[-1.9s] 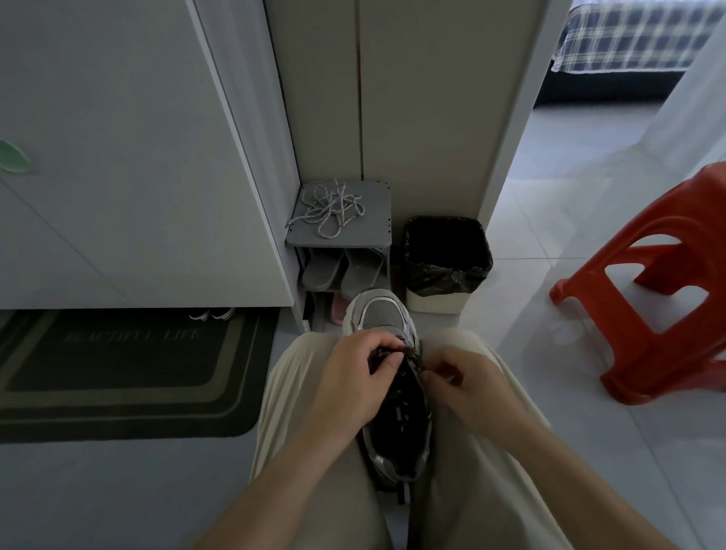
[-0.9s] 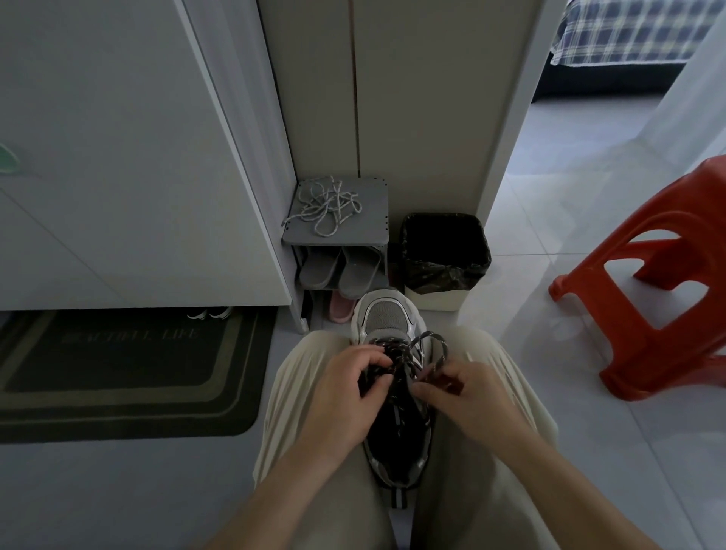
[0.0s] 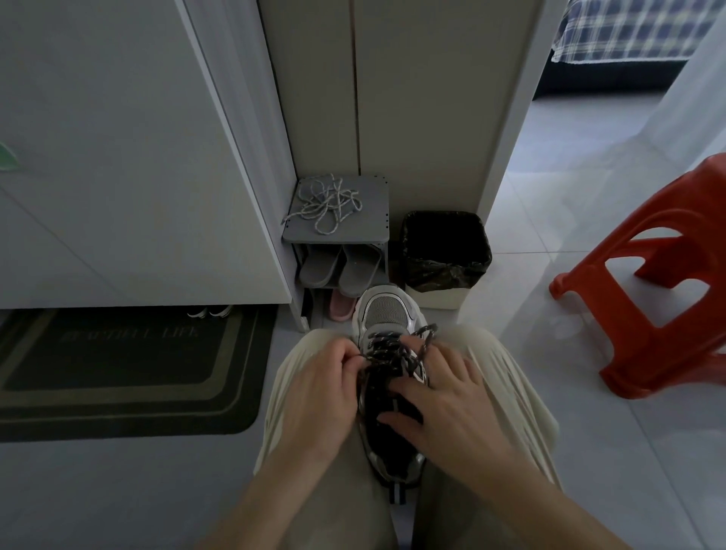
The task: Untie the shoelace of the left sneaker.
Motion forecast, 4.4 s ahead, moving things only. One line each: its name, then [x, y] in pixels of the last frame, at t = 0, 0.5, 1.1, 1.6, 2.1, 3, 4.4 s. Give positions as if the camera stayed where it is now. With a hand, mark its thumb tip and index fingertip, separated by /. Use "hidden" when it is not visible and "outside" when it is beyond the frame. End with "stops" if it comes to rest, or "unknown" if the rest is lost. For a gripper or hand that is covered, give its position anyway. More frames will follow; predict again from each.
left hand: [362, 352]/[364, 365] [371, 382]/[372, 381] [365, 382]/[367, 385] [346, 352]/[349, 356] [368, 377]/[356, 367] [298, 355]/[306, 344] [394, 374]/[392, 355]
right hand: [384, 413]/[390, 392] [389, 401]/[395, 396] [394, 412]/[391, 398] [445, 368]/[446, 354] [384, 391]/[383, 392] [418, 373]/[415, 366] [403, 366]/[415, 368]

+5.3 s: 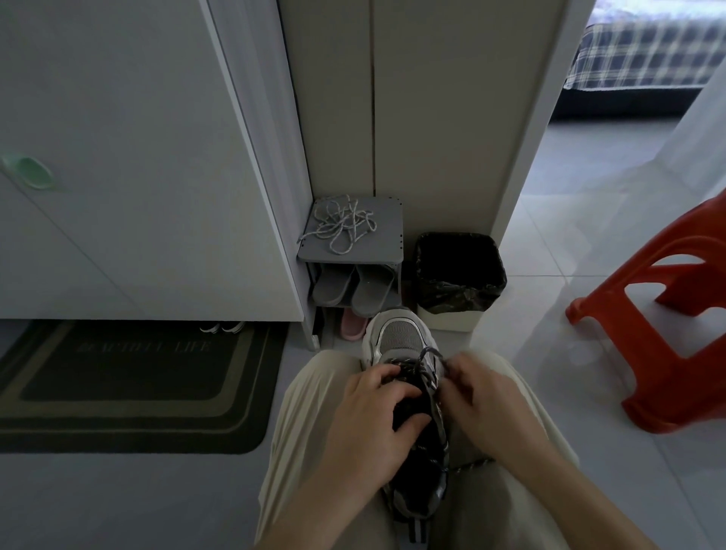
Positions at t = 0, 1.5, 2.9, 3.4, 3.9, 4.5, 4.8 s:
black speckled shoelace: [425, 369] [432, 365] [414, 372] [407, 375] [403, 376] [399, 372] [396, 371]
left hand: [433, 409]/[427, 376] [435, 427]/[422, 393] [377, 363]/[375, 374] [397, 407]/[385, 391] [389, 394]/[381, 388] [385, 399]/[383, 393] [342, 358]/[347, 362]
right hand: [439, 377]/[447, 387] [445, 375]/[452, 390] [407, 429]/[417, 412] [406, 416]/[407, 422] [404, 410]/[405, 422] [400, 413]/[401, 418] [403, 429]/[409, 424]

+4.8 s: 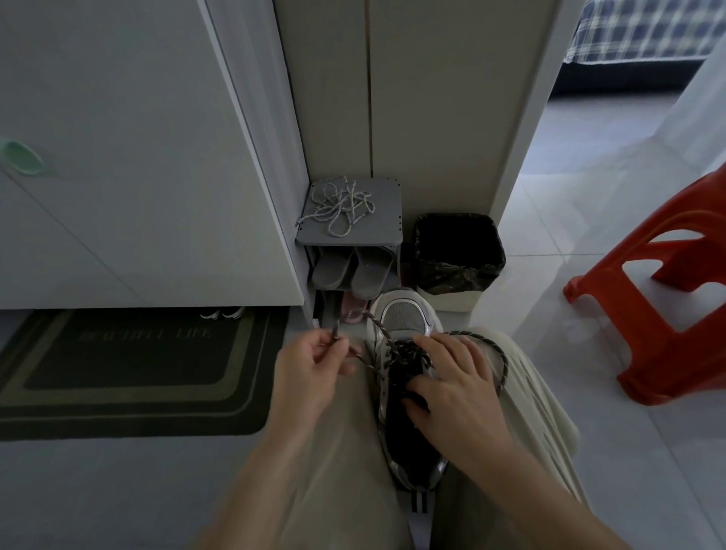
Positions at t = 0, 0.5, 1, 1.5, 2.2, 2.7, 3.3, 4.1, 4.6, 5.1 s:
black speckled shoelace: [399, 349] [397, 344] [392, 347] [413, 353] [413, 354] [418, 351] [423, 349] [428, 346] [429, 345] [434, 343]
left hand: [345, 338]/[351, 342] [371, 362]/[375, 364] [348, 351]/[338, 361] [405, 359]/[401, 341] [410, 383]/[394, 373] [407, 385]/[391, 364] [404, 387]/[390, 366] stops
right hand: [407, 405]/[413, 401] [405, 391]/[410, 395] [413, 374]/[408, 371] [430, 368]/[429, 360] [430, 350]/[435, 354] [426, 356]/[442, 369] [433, 356]/[442, 370] [428, 360]/[440, 369] [428, 360]/[436, 369] [437, 352]/[446, 358]

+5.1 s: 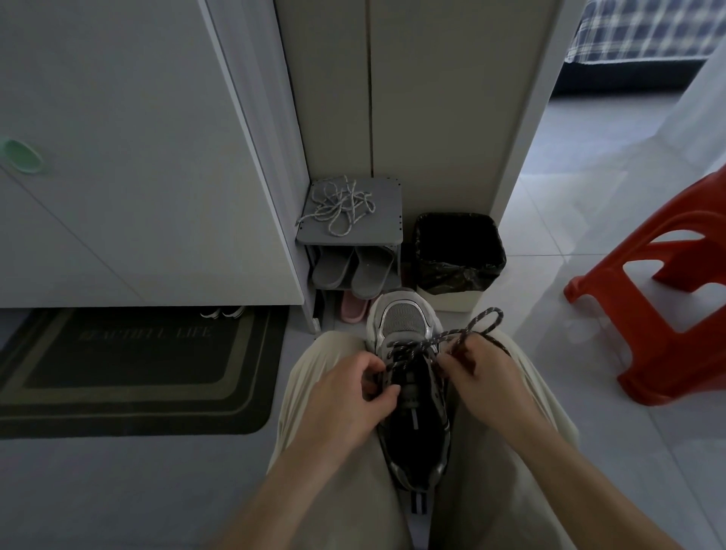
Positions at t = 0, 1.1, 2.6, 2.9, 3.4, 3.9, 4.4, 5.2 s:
black speckled shoelace: [433, 342] [430, 347] [410, 357] [408, 356] [407, 357] [397, 353] [390, 343] [392, 340]
left hand: [400, 386]/[390, 370] [395, 367]/[392, 362] [385, 349]/[382, 357] [385, 364]/[383, 364] [388, 363]/[383, 363] [389, 361]/[382, 364] [385, 358]/[374, 359] [381, 354]/[377, 363]
right hand: [437, 352]/[445, 358] [456, 339]/[461, 351] [424, 376]/[423, 369] [420, 376]/[422, 368] [420, 376]/[419, 369] [412, 378]/[413, 377] [409, 379]/[407, 376] [406, 379]/[410, 379]

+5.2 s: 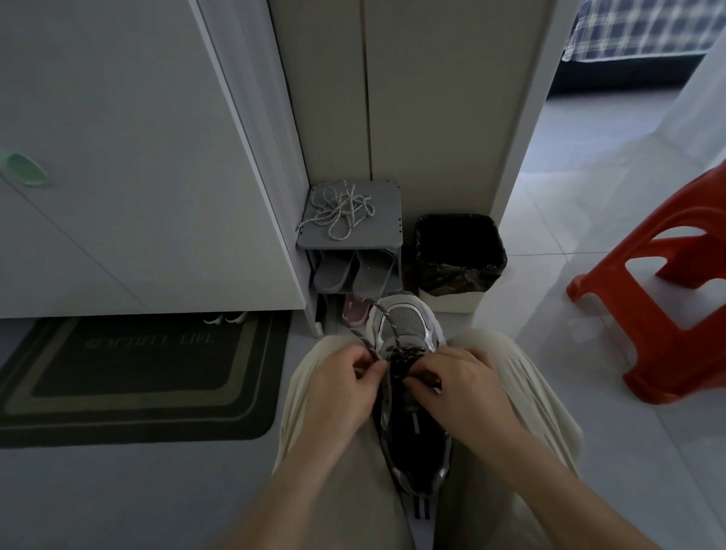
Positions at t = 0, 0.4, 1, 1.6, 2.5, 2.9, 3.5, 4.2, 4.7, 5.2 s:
black speckled shoelace: [392, 344] [391, 341] [387, 345] [385, 347] [413, 358] [409, 359] [411, 364] [412, 362] [421, 356] [424, 354]
left hand: [382, 357]/[378, 367] [381, 361]/[374, 359] [388, 362]/[376, 362] [359, 357]/[357, 359] [404, 366]/[393, 361] [412, 386]/[390, 347] [415, 386]/[388, 340] [415, 383]/[381, 330] [417, 383]/[386, 330] [416, 381]/[385, 324]
right hand: [407, 382]/[411, 382] [407, 390]/[410, 385] [402, 392]/[405, 382] [401, 371]/[398, 380] [438, 359]/[431, 358] [422, 356]/[427, 358] [424, 361]/[425, 357] [420, 359]/[426, 359] [420, 331]/[428, 334] [437, 335]/[440, 345]

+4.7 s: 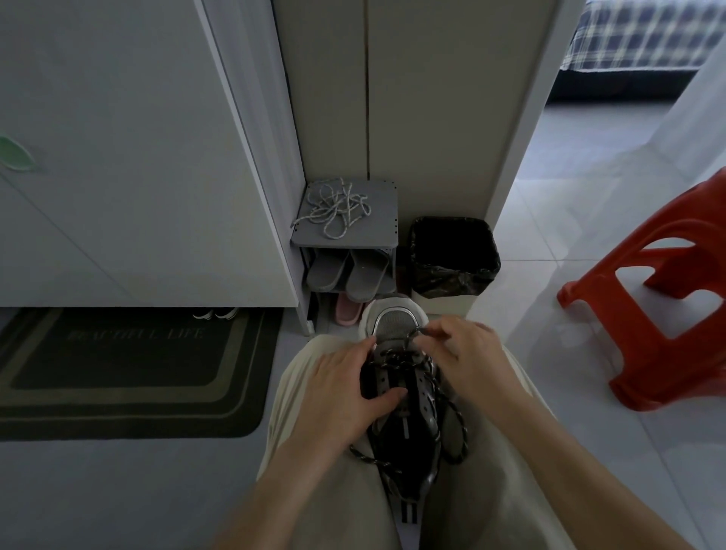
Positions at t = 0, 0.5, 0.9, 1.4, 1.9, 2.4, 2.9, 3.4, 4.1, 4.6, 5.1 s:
black speckled shoelace: [414, 358] [418, 357] [421, 353] [422, 348] [426, 350] [432, 353] [434, 346] [439, 330] [435, 340] [437, 343] [411, 351]
left hand: [410, 386]/[380, 330] [408, 383]/[379, 325] [404, 380]/[375, 324] [401, 382]/[374, 325] [401, 384]/[374, 327] [409, 393]/[376, 326] [390, 396]/[379, 325] [383, 375]/[383, 319] [381, 379]/[380, 328] [385, 381]/[386, 332] [384, 349]/[383, 349]
right hand: [414, 333]/[422, 336] [431, 338]/[434, 347] [441, 325]/[440, 331] [428, 343]/[438, 361] [416, 364]/[422, 373] [419, 360]/[425, 366] [428, 346]/[436, 357] [444, 313]/[443, 326] [465, 316]/[453, 332] [461, 323]/[455, 340] [424, 368]/[428, 371]

